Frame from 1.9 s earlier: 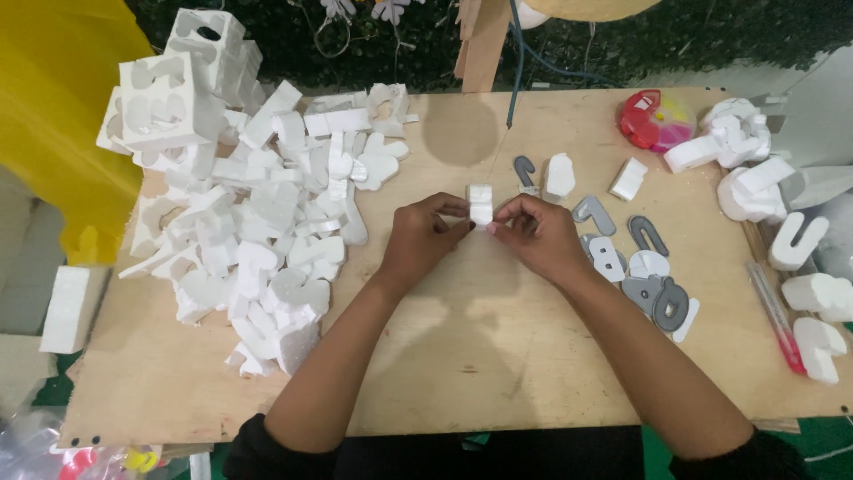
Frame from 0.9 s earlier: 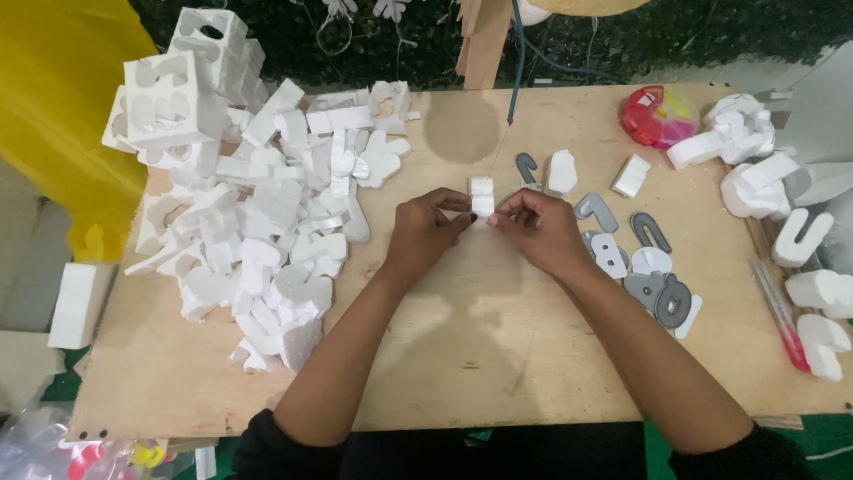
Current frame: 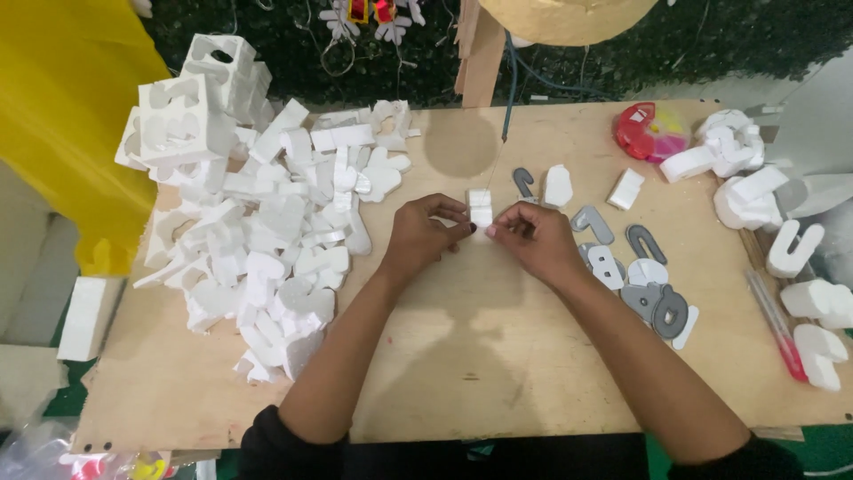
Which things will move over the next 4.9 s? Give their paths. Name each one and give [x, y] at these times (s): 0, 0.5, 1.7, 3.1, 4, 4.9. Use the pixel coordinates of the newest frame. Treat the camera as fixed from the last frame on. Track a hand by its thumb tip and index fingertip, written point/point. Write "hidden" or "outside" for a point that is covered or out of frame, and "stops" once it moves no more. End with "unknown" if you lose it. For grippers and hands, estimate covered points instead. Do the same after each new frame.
small white foam cutout slice: [476, 208] [476, 205] [474, 200] [475, 196] [473, 190] [463, 184]
small white foam cutout slice: [485, 208] [485, 205] [484, 200] [485, 196] [487, 191] [489, 187]
left hand: [471, 230]/[465, 214] [468, 226]/[465, 212] [471, 219]/[467, 211] [470, 216]/[468, 207] [464, 210]/[466, 201] [443, 186]/[438, 185]
right hand: [494, 232]/[496, 230] [492, 229]/[495, 229] [493, 223]/[495, 226] [495, 221]/[493, 223] [496, 214]/[494, 218] [496, 189]/[501, 195]

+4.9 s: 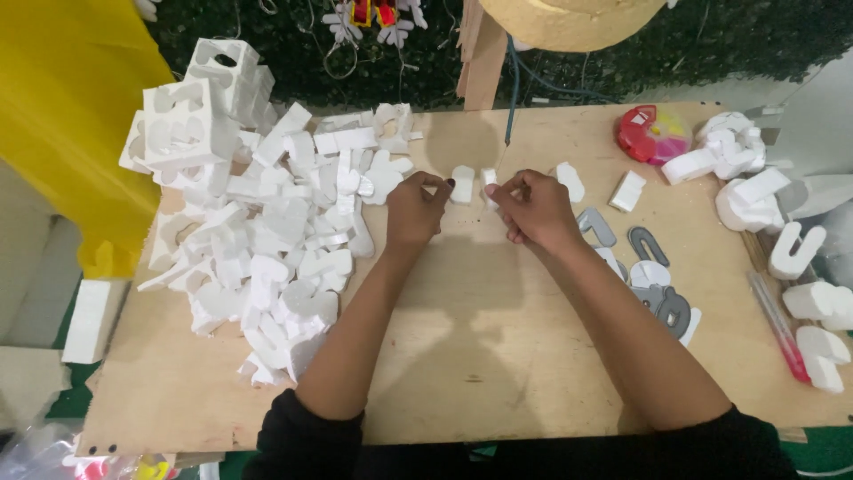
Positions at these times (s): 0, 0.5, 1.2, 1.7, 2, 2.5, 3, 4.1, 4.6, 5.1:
small white foam cutout slice: [462, 184] [440, 197] [367, 256] hidden hidden hidden hidden hidden hidden hidden
small white foam cutout slice: [489, 187] [538, 242] hidden hidden hidden hidden hidden hidden hidden hidden
rounded white foam letter with red mark: [688, 165] [688, 165] [688, 165] [683, 165] [640, 178] [529, 239] [501, 260] [498, 280] [496, 281] [496, 270]
left hand: [443, 185]/[438, 184] [436, 207]/[426, 195] [364, 241]/[368, 241] [368, 167]/[352, 137] [412, 189]/[416, 178] [480, 264]/[477, 251] [506, 290]/[482, 256] [482, 305]/[481, 259] [489, 297]/[483, 259] [483, 292]/[473, 266]
right hand: [496, 188]/[501, 195] [549, 244]/[558, 255] [501, 264]/[490, 251] [696, 176]/[686, 143] [645, 183]/[666, 168] [542, 250]/[541, 225] [509, 277]/[514, 260] [501, 304]/[499, 257] [502, 304]/[501, 260] [508, 292]/[505, 261]

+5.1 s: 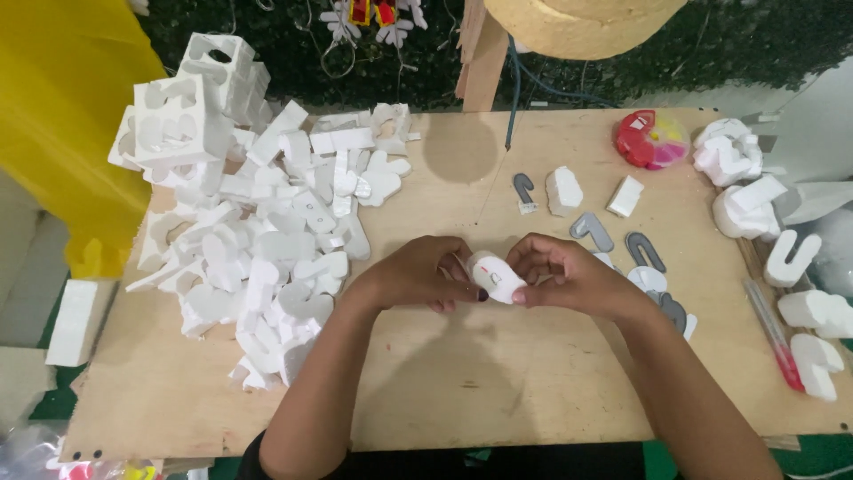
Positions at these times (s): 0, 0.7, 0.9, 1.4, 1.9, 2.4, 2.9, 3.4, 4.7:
rounded white foam letter with red mark: [497, 279] [482, 255] [478, 250] [479, 241] [477, 239] [476, 234] [477, 230] [477, 227] [481, 222]
left hand: [484, 301]/[473, 273] [467, 280]/[464, 245] [460, 274]/[460, 243] [462, 262]/[455, 235] [457, 258]/[454, 237] [457, 251]/[454, 230] [457, 244]/[454, 224] [456, 240]/[452, 221] [458, 235]/[457, 216]
right hand: [509, 301]/[506, 269] [501, 254]/[489, 241] [501, 259]/[501, 231] [498, 258]/[500, 231] [499, 251]/[499, 228] [498, 245]/[499, 225] [497, 241]/[500, 222] stops

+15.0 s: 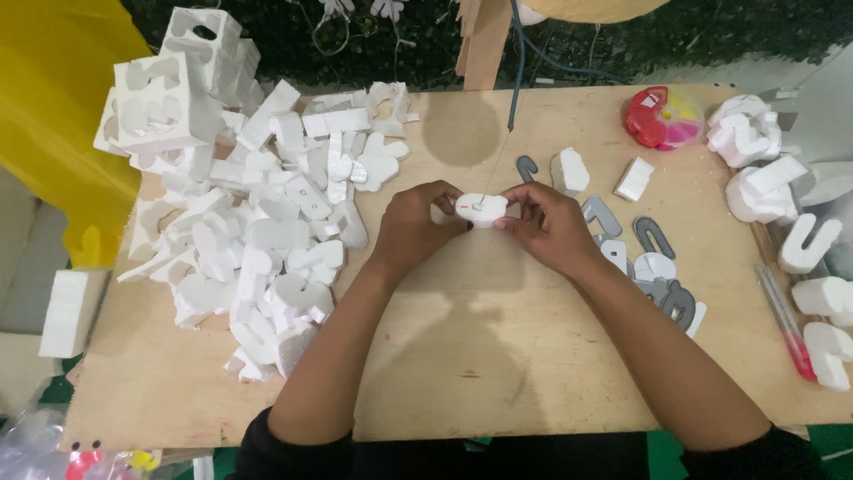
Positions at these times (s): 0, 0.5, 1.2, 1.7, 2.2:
rounded white foam letter with red mark: [481, 209] [480, 213] [480, 245] [525, 255] [501, 260]
left hand: [465, 225]/[463, 200] [464, 227]/[459, 203] [458, 272]/[439, 242] [520, 279]/[510, 252] [499, 269]/[494, 254]
right hand: [500, 223]/[504, 204] [500, 227]/[505, 208] [502, 263]/[507, 231] [519, 295]/[553, 271] [494, 298]/[527, 256]

